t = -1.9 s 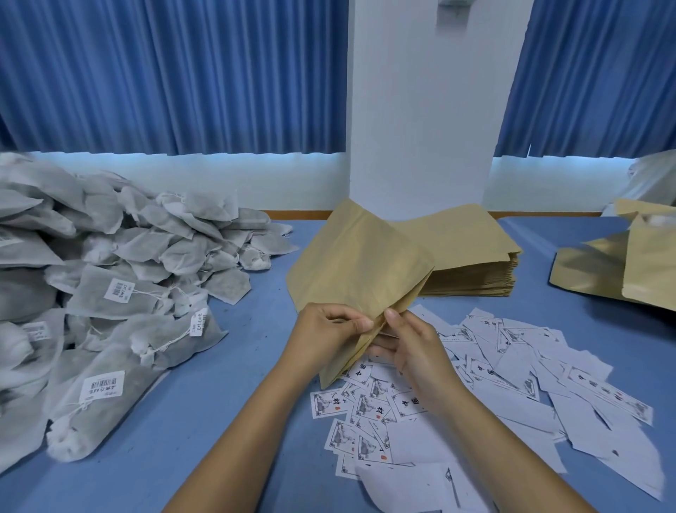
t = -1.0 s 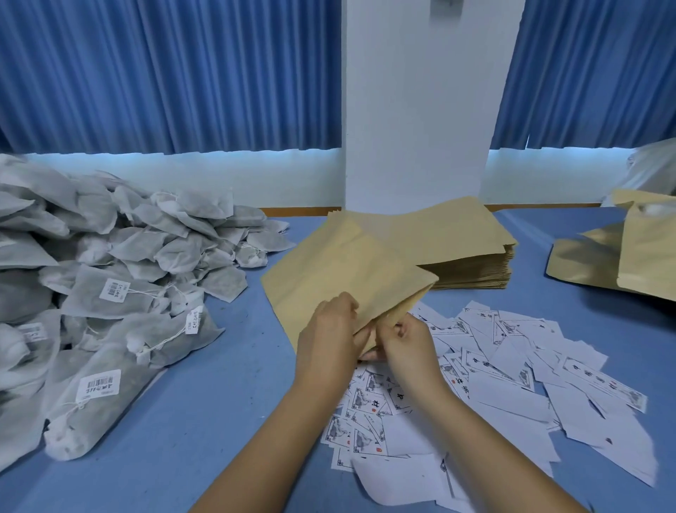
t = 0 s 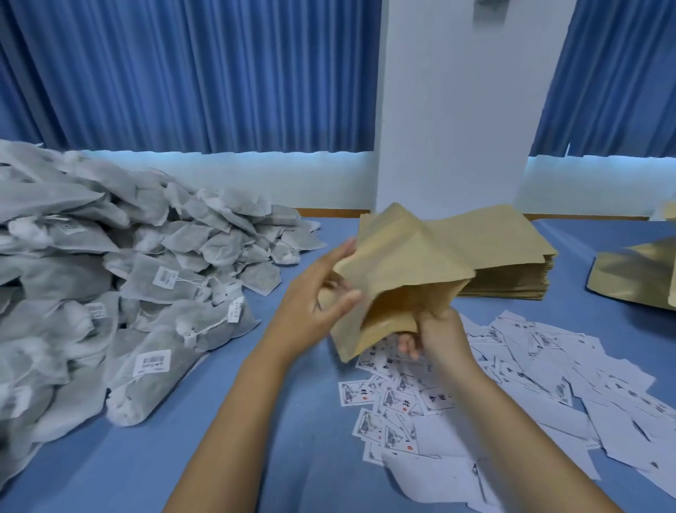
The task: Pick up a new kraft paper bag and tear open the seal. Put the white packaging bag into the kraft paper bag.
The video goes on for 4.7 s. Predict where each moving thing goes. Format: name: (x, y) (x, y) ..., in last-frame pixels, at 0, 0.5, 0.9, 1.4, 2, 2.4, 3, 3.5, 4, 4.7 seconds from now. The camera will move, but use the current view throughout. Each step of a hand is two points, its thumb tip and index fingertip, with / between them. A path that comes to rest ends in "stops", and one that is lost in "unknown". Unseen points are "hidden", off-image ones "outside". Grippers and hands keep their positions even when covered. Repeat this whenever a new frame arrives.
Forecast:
kraft paper bag: (399, 273) (364, 269) (371, 270) (396, 263) (419, 248) (360, 246) (346, 274) (300, 277) (335, 277) (339, 280)
bunch of white sachets: (174, 344) (210, 339) (209, 340) (278, 349) (383, 270) (405, 273) (358, 285) (336, 285) (314, 285) (321, 287)
white sachet: (161, 280) (161, 280) (161, 280) (161, 280) (161, 280) (161, 280) (161, 280) (161, 280) (161, 280) (257, 313)
left hand: (355, 283)/(361, 245) (289, 325)/(267, 316) (263, 321)/(237, 329) (293, 370)/(279, 336) (389, 280)/(379, 278) (406, 287)/(395, 260) (349, 302)/(336, 307) (298, 302)/(294, 297) (157, 350)/(144, 326) (267, 328)/(262, 288)
right hand: (419, 312)/(401, 317) (384, 304)/(368, 307) (390, 310)/(371, 312) (403, 295)/(379, 302) (386, 299)/(382, 286) (373, 319)/(366, 296) (363, 314)/(352, 302) (331, 326)/(318, 296) (358, 314)/(348, 310) (362, 313)/(351, 312)

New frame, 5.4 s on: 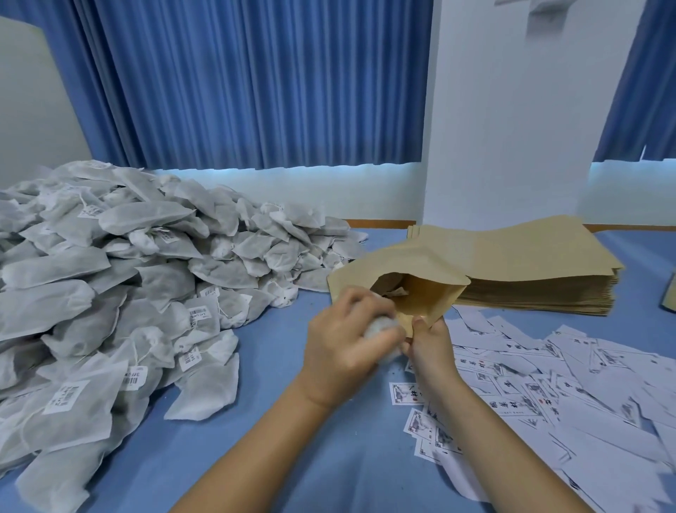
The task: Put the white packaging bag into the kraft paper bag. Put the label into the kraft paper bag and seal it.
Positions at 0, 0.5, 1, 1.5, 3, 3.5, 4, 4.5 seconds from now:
kraft paper bag: (401, 277) (375, 289) (405, 282) (387, 297) (390, 300) (397, 300) (386, 305) (384, 306)
white sachet: (381, 330) (387, 306) (391, 291) (377, 314) hidden hidden hidden hidden
right hand: (415, 313)/(405, 304) (390, 339)/(382, 313) (392, 333)/(389, 324) (458, 349)/(465, 361) (414, 331)/(404, 338) (438, 307)/(432, 309) (422, 318)/(421, 314) (421, 318)/(420, 315)

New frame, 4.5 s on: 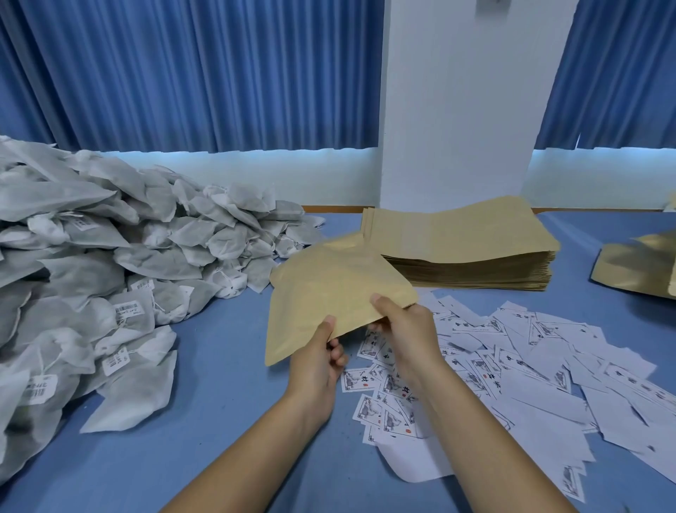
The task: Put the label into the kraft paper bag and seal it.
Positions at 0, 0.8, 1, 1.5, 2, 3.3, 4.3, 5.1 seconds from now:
kraft paper bag: (333, 291) (334, 288) (336, 290) (342, 289) (344, 287) (333, 296) (318, 253) (544, 288)
left hand: (336, 317)/(334, 323) (331, 320)/(325, 319) (327, 321)/(326, 319) (314, 328)/(320, 329) (335, 329)/(334, 330) (339, 328)/(338, 336) (313, 260)/(283, 230) (469, 270)/(466, 266)
right hand: (371, 301)/(370, 298) (355, 307)/(357, 310) (352, 316)/(355, 319) (346, 319)/(347, 316) (354, 313)/(358, 314) (396, 295)/(384, 312) (338, 327)/(346, 272) (580, 324)/(562, 333)

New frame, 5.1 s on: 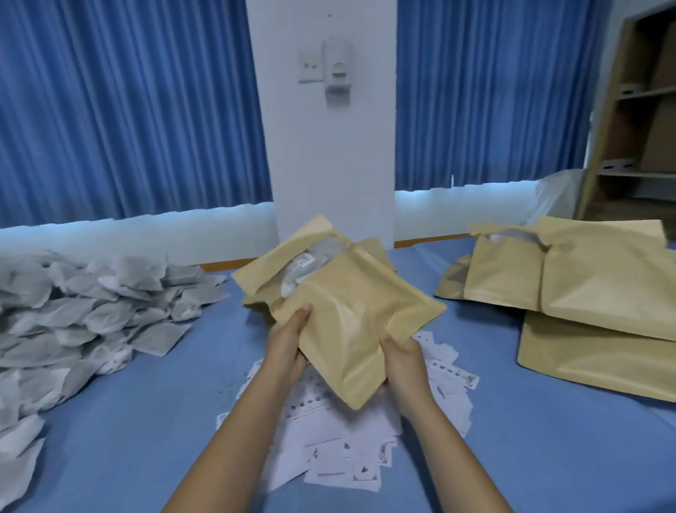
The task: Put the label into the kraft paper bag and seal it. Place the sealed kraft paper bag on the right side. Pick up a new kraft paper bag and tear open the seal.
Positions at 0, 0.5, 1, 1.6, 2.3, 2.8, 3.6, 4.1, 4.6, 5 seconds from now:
kraft paper bag: (343, 312) (579, 231) outside hidden hidden hidden hidden hidden hidden hidden
kraft paper bag: (319, 277) (319, 277) (319, 277) (319, 273) (259, 301) (257, 306) (252, 307) (242, 319) (246, 309) (247, 311)
left hand: (308, 307)/(311, 304) (524, 258)/(527, 245) (488, 284)/(479, 271) (318, 293)/(322, 292) (284, 344)/(294, 322) (265, 343)/(269, 335) (272, 351)/(276, 342) (266, 348)/(273, 345) (241, 338)/(235, 331) (223, 334)/(248, 304)
right hand: (382, 333)/(372, 342) (580, 260)/(575, 260) (485, 288)/(468, 284) (369, 309)/(357, 313) (287, 338)/(278, 345) (273, 343)/(266, 347) (281, 357)/(268, 346) (277, 352)/(270, 350) (287, 355)/(274, 358) (295, 357)/(277, 351)

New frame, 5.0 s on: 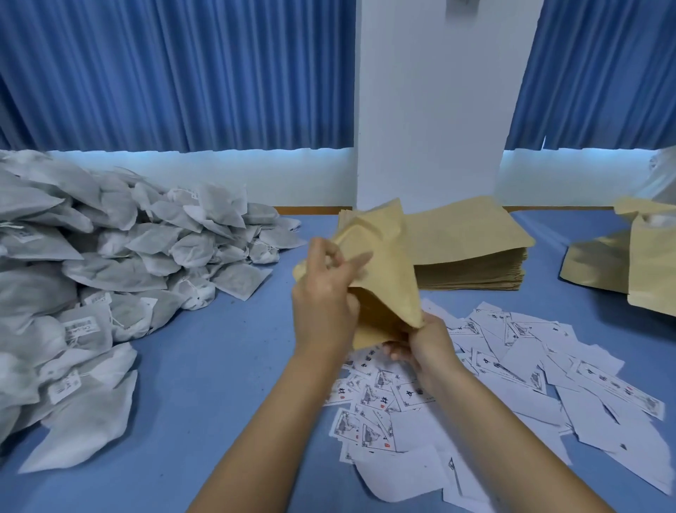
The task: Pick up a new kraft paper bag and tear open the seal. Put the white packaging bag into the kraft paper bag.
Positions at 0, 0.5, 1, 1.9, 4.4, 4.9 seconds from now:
kraft paper bag: (370, 270) (300, 259) (302, 271) (328, 269) (323, 266) (330, 258)
bunch of white sachets: (76, 381) (76, 381) (132, 359) (173, 322) (297, 351) (274, 272)
left hand: (341, 295)/(372, 261) (278, 287)/(273, 256) (212, 355)/(200, 336) (163, 316)/(156, 290) (314, 344)/(332, 329) (272, 260)/(280, 258)
right hand: (408, 332)/(390, 321) (326, 308)/(309, 292) (324, 306)/(315, 300) (337, 303)/(328, 300) (337, 304)/(340, 312) (317, 306)/(314, 320)

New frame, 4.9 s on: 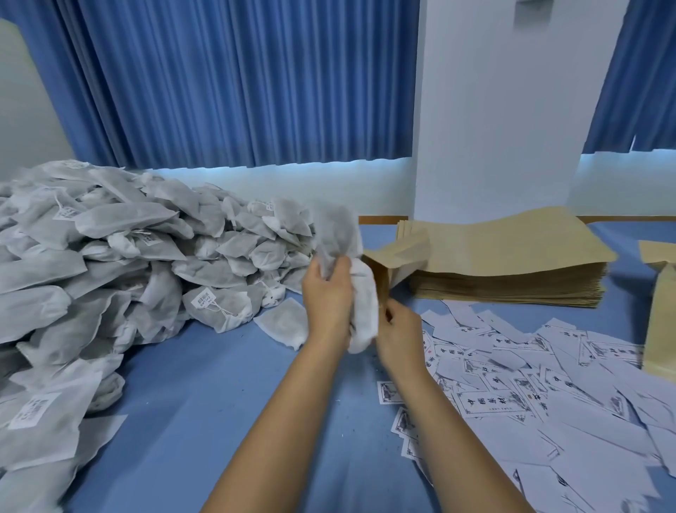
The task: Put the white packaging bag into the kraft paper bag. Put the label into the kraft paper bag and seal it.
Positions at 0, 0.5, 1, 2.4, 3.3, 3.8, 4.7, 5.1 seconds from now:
kraft paper bag: (396, 264) (387, 254) (354, 274) (372, 284) (375, 288) (362, 303) (351, 289) (366, 301)
bunch of white sachets: (346, 275) (382, 299) (333, 321) (372, 287) hidden hidden hidden hidden
white sachet: (284, 323) (284, 323) hidden (297, 320) (309, 320) hidden hidden (358, 303)
printed paper label: hidden hidden hidden hidden hidden hidden (459, 315) (399, 288)
left hand: (341, 264)/(348, 263) (355, 299)/(361, 292) (348, 305)/(351, 322) (319, 335)/(306, 325) (348, 300)/(354, 301) (380, 320)/(376, 314) (327, 306)/(321, 302) (337, 295)/(344, 269)
right hand: (379, 309)/(377, 321) (378, 314)/(376, 322) (342, 326)/(342, 318) (388, 294)/(374, 299) (369, 324)/(362, 326) (417, 361)/(419, 351) (459, 321)/(464, 337) (412, 287)/(411, 284)

